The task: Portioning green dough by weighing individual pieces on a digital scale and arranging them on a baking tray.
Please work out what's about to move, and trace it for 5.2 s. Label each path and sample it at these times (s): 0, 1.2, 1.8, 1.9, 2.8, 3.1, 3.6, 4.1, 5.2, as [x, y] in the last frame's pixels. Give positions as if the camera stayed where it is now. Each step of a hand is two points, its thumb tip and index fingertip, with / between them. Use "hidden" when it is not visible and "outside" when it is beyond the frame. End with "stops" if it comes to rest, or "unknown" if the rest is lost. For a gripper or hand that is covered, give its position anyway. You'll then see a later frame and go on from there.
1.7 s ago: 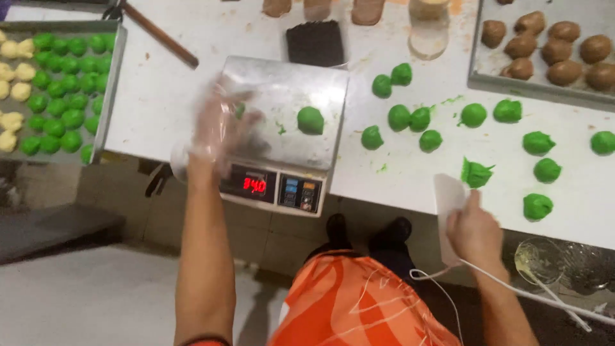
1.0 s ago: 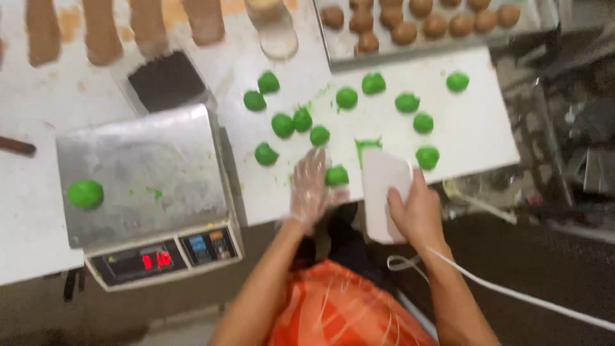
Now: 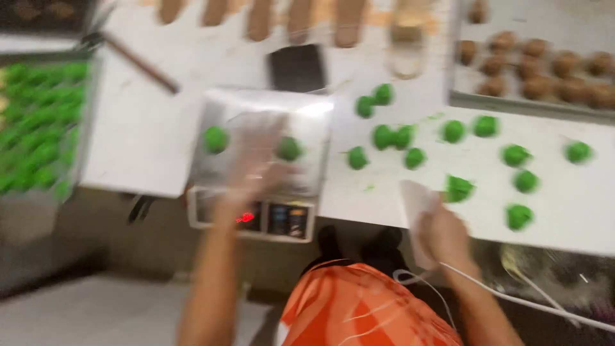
white plastic dough scraper: [419, 221] [543, 234] [492, 176] [482, 202] [448, 223] [429, 224] [388, 231] [469, 226] [440, 233]
green dough ball: [288, 149] [288, 148] [288, 148] [288, 148] [424, 200] [388, 186] [307, 155] [307, 155] [351, 176]
green dough ball: [458, 188] [458, 188] [487, 194] [465, 166] [240, 146] [240, 146] [247, 148] hidden [255, 164]
left hand: [291, 163]/[286, 119] [497, 162]/[498, 154] [498, 202]/[494, 182] [475, 178]/[479, 146] [431, 203]/[432, 182] [412, 231]/[406, 213] [261, 156]/[253, 136] [419, 210]/[416, 199] [362, 179]/[363, 166]
right hand: [426, 218]/[435, 204] [556, 231]/[566, 223] [498, 181]/[509, 171] [494, 189]/[511, 180] [460, 214]/[480, 205] [432, 217]/[457, 210] [397, 242]/[401, 233] [475, 220]/[496, 210] [450, 227]/[467, 214]

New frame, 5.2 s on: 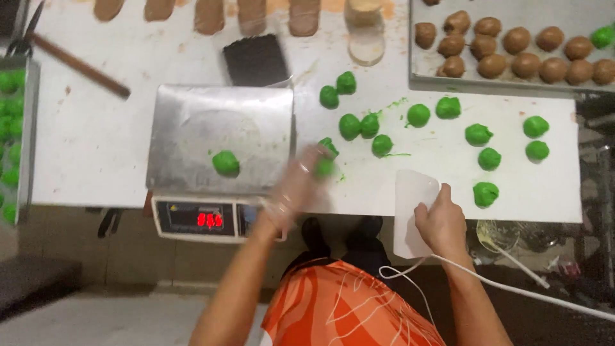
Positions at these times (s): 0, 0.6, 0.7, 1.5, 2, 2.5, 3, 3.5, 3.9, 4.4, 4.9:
white plastic dough scraper: [415, 213] [406, 219] [409, 210] [433, 228] [398, 205] [460, 214] [519, 154] [503, 147] [485, 149] [451, 133] [450, 148]
green dough ball: [324, 166] [302, 158] [299, 157] [271, 146] stops
green dough ball: [226, 163] [226, 163] [226, 163] [338, 212] [369, 199] [399, 186] [451, 142] [439, 148] [430, 154] hidden hidden
left hand: [334, 168]/[335, 155] [386, 200]/[390, 185] [392, 203]/[393, 197] [351, 213]/[345, 202] [375, 207]/[367, 198] [425, 192]/[420, 174] [469, 140]/[471, 129] [478, 129]/[479, 121] [454, 147]/[452, 134] [410, 115]/[405, 119] [264, 124]/[247, 122]
right hand: [424, 206]/[439, 193] [412, 210]/[432, 199] [417, 204]/[440, 190] [433, 223]/[456, 207] [405, 200]/[424, 187] [471, 207]/[488, 193] [531, 148]/[541, 138] [513, 138]/[523, 125] [492, 140]/[499, 125] [453, 120]/[455, 102] [450, 142]/[465, 120]

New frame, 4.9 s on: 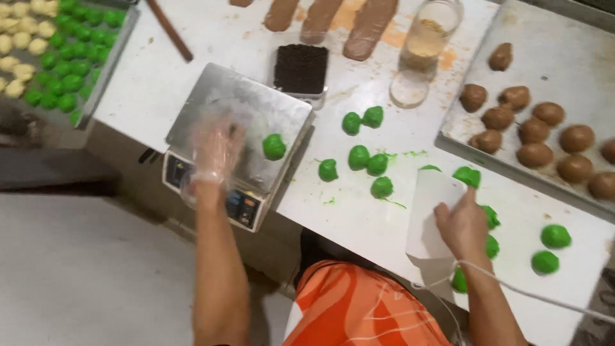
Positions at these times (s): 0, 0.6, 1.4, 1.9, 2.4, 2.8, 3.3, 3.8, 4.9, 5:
white plastic dough scraper: [434, 214] [430, 268] [412, 239] [406, 251] [390, 260] [390, 254] [394, 248] [380, 235] [373, 235] [373, 235]
green dough ball: [274, 146] [421, 218] [342, 187] [270, 135] [270, 135] [270, 135] [270, 135] [270, 135] [270, 184] [322, 186]
green dough ball: hidden [221, 135] [221, 135] [226, 144] hidden hidden hidden [339, 237] [391, 215] [467, 244]
left hand: [252, 122]/[242, 116] [430, 224]/[430, 215] [340, 200]/[344, 180] [218, 159]/[220, 146] [397, 240]/[399, 226] [391, 239]/[391, 231] [363, 239]/[365, 231] [330, 237]/[340, 226] [273, 170]/[271, 178] [336, 201]/[333, 175]
right hand: [435, 209]/[461, 193] [449, 258]/[470, 252] [425, 234]/[445, 224] [418, 240]/[443, 231] [407, 258]/[433, 257] [399, 250]/[417, 249] [391, 241]/[419, 246] [389, 226]/[413, 219] [394, 215]/[386, 206] [476, 243]/[473, 234]

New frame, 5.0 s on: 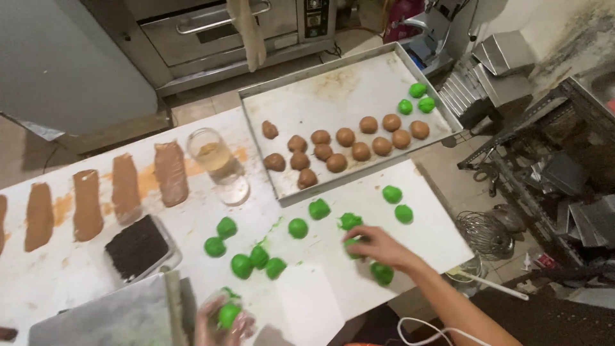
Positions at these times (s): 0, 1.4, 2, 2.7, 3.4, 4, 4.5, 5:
green dough ball: [229, 314] [352, 103] stops
green dough ball: [354, 247] [371, 95] stops
green dough ball: [350, 221] [350, 221] [350, 221] [401, 164] [388, 92] stops
green dough ball: [369, 235] [369, 235] [369, 235] [364, 219] [334, 108] stops
green dough ball: [319, 209] [319, 209] [319, 209] [319, 209] [319, 209] [311, 210] [347, 126] [385, 65]
green dough ball: [298, 228] [298, 228] [298, 228] [298, 228] [298, 228] [301, 209] [305, 189] [341, 96]
left hand: [244, 318]/[223, 301] [372, 99]/[352, 82] [361, 239]/[354, 234] [372, 216]/[367, 213] [364, 112]/[339, 95] [301, 231]/[295, 220] [319, 178]/[308, 178] [353, 84]/[343, 83]
right hand: [346, 248]/[342, 242] [485, 183]/[485, 173] [383, 219]/[375, 214] [408, 167]/[397, 133] [384, 87]/[391, 63] [334, 203]/[305, 204] [357, 120]/[336, 101] [392, 61]/[389, 45]

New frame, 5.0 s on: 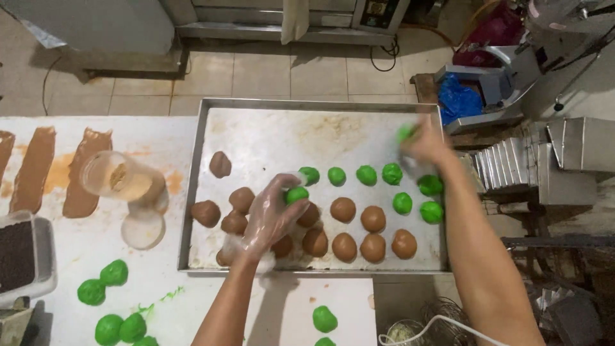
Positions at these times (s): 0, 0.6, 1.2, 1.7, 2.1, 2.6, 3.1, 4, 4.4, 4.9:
white plastic dough scraper: outside outside outside outside outside outside outside [385, 337] [375, 337] outside
green dough ball: outside outside outside hidden hidden hidden outside [342, 140] stops
green dough ball: [296, 195] [363, 138] stops
green dough ball: [325, 319] [325, 319] [325, 319] [325, 319] [325, 319] [325, 319] [325, 319] [324, 313] [328, 295] [310, 152]
left hand: [306, 199]/[298, 186] [366, 151]/[350, 120] outside outside outside outside outside [333, 320]/[329, 306] [340, 319]/[332, 289] [338, 265]/[333, 243]
right hand: [404, 154]/[413, 127] [427, 191]/[426, 195] outside outside outside outside outside [400, 343]/[400, 335] [384, 343]/[392, 326] outside

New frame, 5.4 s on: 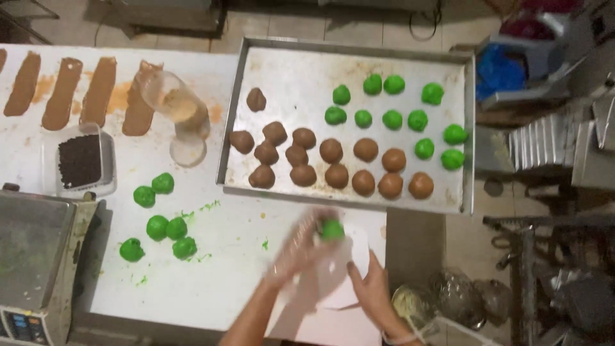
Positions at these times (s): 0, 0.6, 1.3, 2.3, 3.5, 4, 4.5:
white plastic dough scraper: [344, 269] [353, 263] [203, 275] [327, 267] [228, 267] [228, 277] [306, 277]
green dough ball: [332, 230] [310, 108] stops
green dough ball: [184, 248] [184, 248] [188, 259] [301, 76] stops
green dough ball: [176, 228] [176, 228] [176, 228] [176, 228] [198, 274] [210, 276] [245, 101]
left hand: [338, 238]/[333, 215] [247, 202]/[239, 188] [178, 266]/[168, 258] [311, 85]/[296, 59] [187, 283]/[189, 266] [203, 285]/[202, 267] [248, 97]/[240, 87]
right hand: [352, 262]/[359, 243] [355, 264]/[361, 255] [198, 274]/[209, 254] [336, 286]/[344, 267] [226, 270]/[238, 251] [231, 278]/[244, 259] [309, 286]/[320, 270]

